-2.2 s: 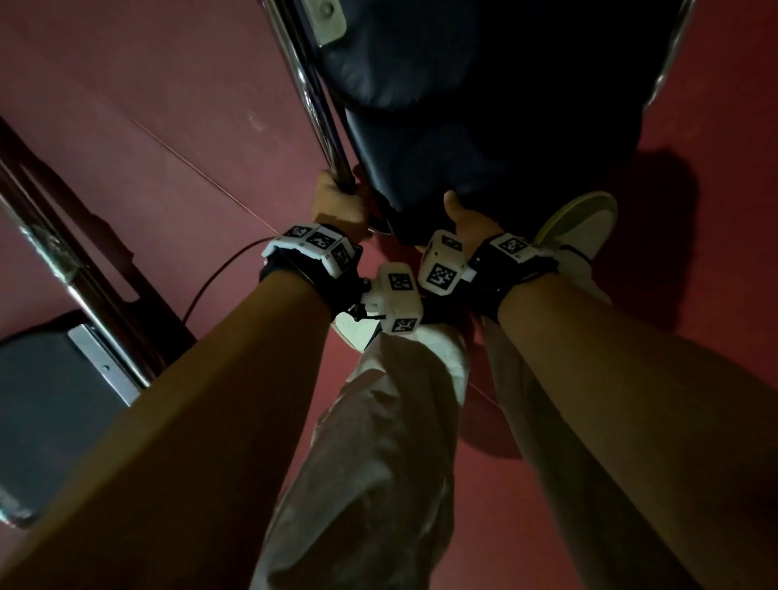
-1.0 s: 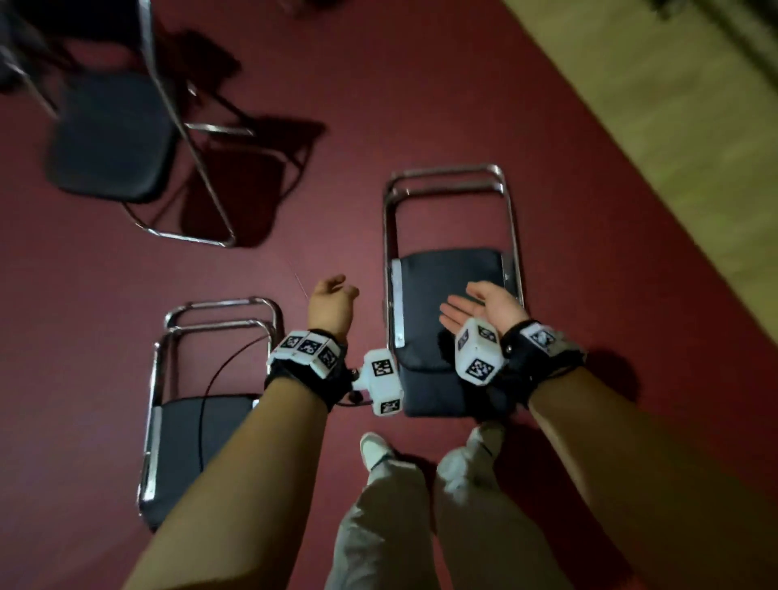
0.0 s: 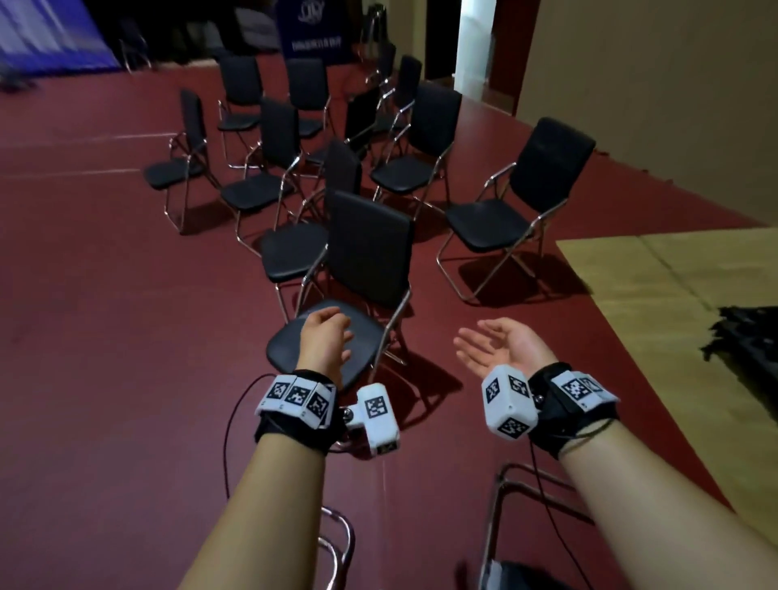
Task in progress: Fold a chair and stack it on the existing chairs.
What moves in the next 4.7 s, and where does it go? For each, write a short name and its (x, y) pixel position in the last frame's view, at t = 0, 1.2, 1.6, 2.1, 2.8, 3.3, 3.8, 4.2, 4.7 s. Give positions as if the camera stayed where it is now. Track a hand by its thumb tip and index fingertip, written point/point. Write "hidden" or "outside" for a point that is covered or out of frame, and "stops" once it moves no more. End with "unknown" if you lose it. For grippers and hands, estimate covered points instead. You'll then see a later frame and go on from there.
black folding chair with chrome frame: (353, 298) (353, 298) (353, 298) (353, 298) (355, 309) (319, 317) (318, 345) (322, 365) (324, 382)
left hand: (345, 317)/(342, 306) (340, 206)/(336, 201) (339, 194)/(340, 189) (357, 205)/(359, 201) (368, 218)/(365, 219) (326, 254)/(319, 259) (288, 328)/(279, 328) (283, 365)/(267, 377) (291, 397)/(270, 408)
right hand: (480, 326)/(478, 326) (391, 181)/(388, 181) (381, 169)/(381, 166) (384, 194)/(380, 193) (385, 212)/(377, 214) (330, 254)/(326, 248) (313, 309)/(308, 310) (322, 351)/(317, 349) (327, 370)/(325, 369)

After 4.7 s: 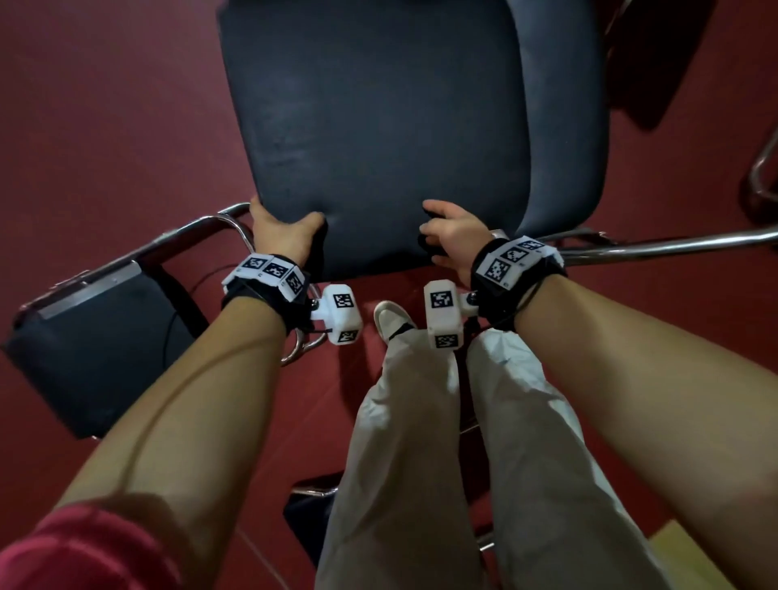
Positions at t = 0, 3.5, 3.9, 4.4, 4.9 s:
black folding chair with chrome frame: (419, 134) (462, 80) (544, 6) outside outside
left hand: (320, 214)/(275, 194) (540, 254)/(521, 246) (606, 225)/(617, 226) outside outside
right hand: (420, 225)/(420, 204) outside outside outside outside

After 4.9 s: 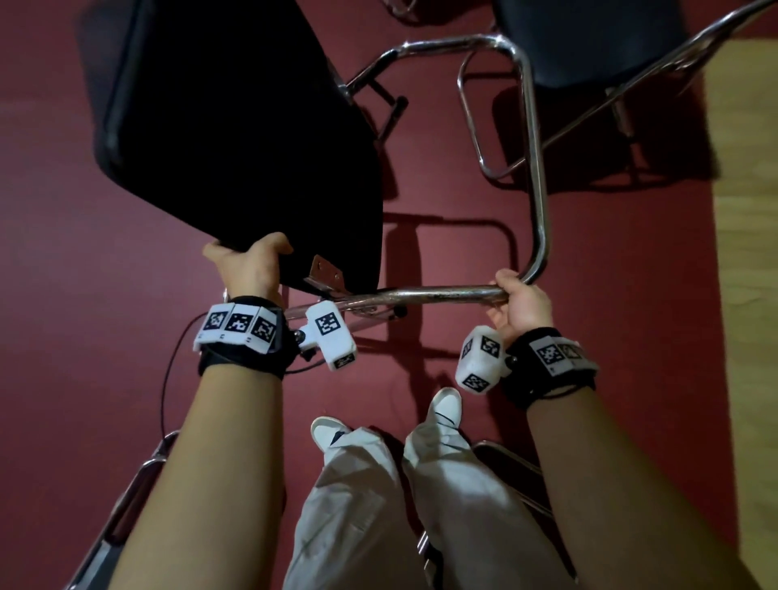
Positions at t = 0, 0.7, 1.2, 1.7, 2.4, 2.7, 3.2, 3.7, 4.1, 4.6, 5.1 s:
black folding chair with chrome frame: (274, 152) (357, 122) (367, 107) (374, 110) (463, 138) (415, 105) (262, 12) (257, 1) (295, 50) (408, 210) (491, 356)
left hand: (284, 249)/(243, 240) (346, 219)/(279, 186) (346, 216)/(276, 163) (372, 236)/(292, 183) (375, 222)/(346, 187) (312, 223)/(324, 240) (188, 87)/(241, 128) (140, 79)/(175, 99) (120, 138)/(195, 137) (346, 348)/(370, 350) (461, 479)/(474, 466)
right hand: (498, 274)/(502, 273) (555, 184)/(519, 241) (530, 174)/(511, 189) (483, 152)/(469, 159) (512, 147)/(504, 159) (448, 91)/(416, 141) outside/(248, 90) outside outside/(336, 8) (428, 133)/(428, 200) (537, 353)/(533, 367)

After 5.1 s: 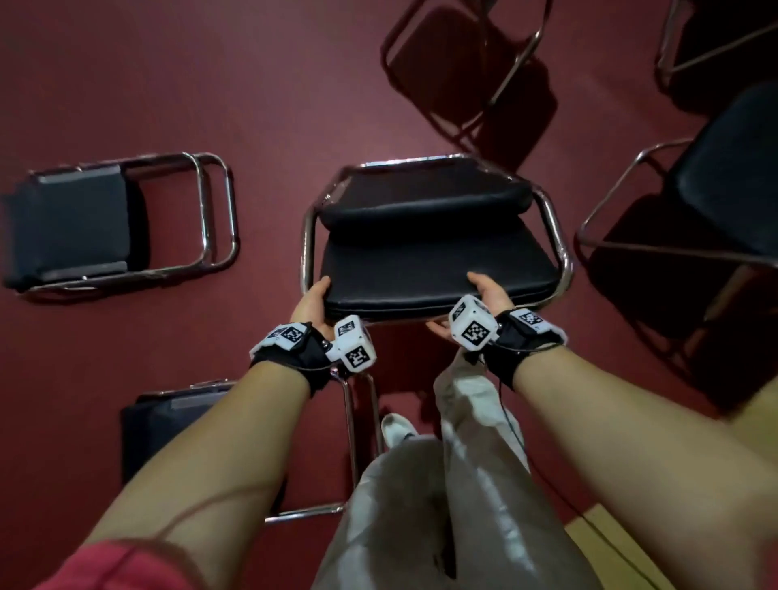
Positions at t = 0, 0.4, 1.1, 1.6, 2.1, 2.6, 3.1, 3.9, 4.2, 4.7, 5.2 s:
black folding chair with chrome frame: (432, 237) (407, 269) (424, 291) (419, 313) (421, 309) (421, 306) (464, 152) stops
left hand: (338, 279)/(352, 288) (323, 336)/(334, 349) (374, 334)/(376, 342) (373, 339)/(374, 345) (378, 343)/(379, 349) (381, 345)/(367, 353) (394, 331)/(381, 332) (543, 218)/(542, 232) outside unknown
right hand: (457, 273)/(447, 289) (419, 350)/(410, 358) (443, 337)/(429, 348) (431, 341)/(425, 353) (437, 346)/(432, 355) (435, 348)/(433, 356) (454, 326)/(450, 337) outside unknown

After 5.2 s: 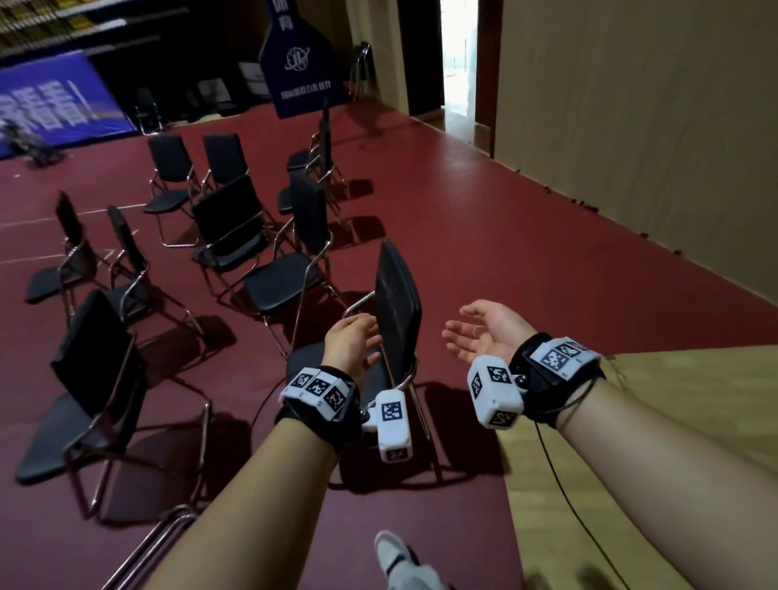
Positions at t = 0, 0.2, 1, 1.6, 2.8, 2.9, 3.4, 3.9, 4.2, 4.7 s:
black folding chair with scuffed backrest: (379, 347) (379, 347) (379, 347) (379, 347) (351, 343) (343, 346) (328, 360) (332, 382) (332, 389) (337, 398)
left hand: (372, 319)/(373, 317) (378, 297)/(379, 295) (372, 267)/(374, 263) (372, 267)/(376, 272) (332, 304)/(335, 306) (329, 306)/(329, 310) (274, 361)/(268, 356) (252, 403)/(246, 401) (253, 414)/(244, 414) (259, 431)/(248, 432)
right hand: (461, 314)/(459, 314) (455, 291)/(453, 292) (421, 259)/(418, 257) (408, 270)/(409, 270) (347, 303)/(349, 296) (341, 315)/(340, 308) (318, 356)/(318, 354) (306, 401)/(315, 393) (308, 408)/(321, 398) (310, 425)/(320, 417)

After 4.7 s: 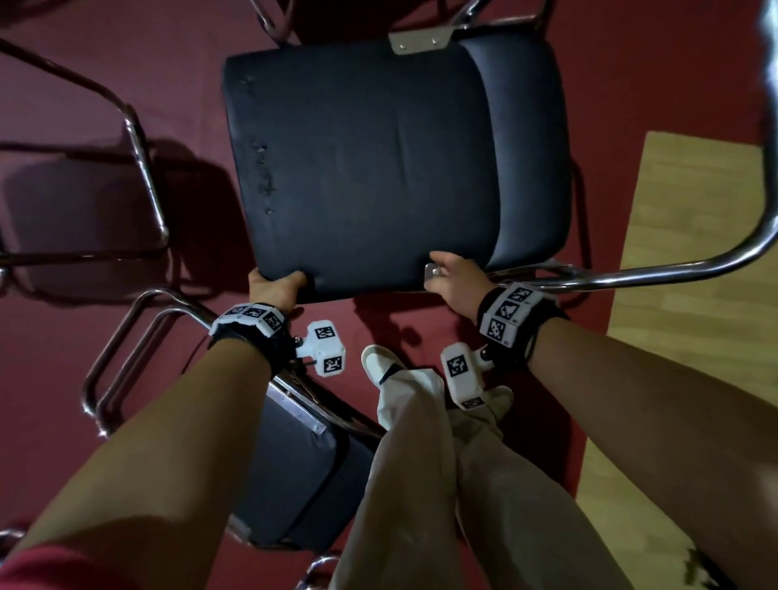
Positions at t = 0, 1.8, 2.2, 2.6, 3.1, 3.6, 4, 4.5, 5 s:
black folding chair with scuffed backrest: (401, 164) (397, 173) (385, 172) (399, 160) (438, 118) (529, 60) (624, 19) outside outside
left hand: (306, 274)/(276, 266) (421, 294)/(409, 289) (393, 275)/(405, 280) unknown
right hand: (424, 286)/(431, 258) (641, 252)/(646, 264) unknown

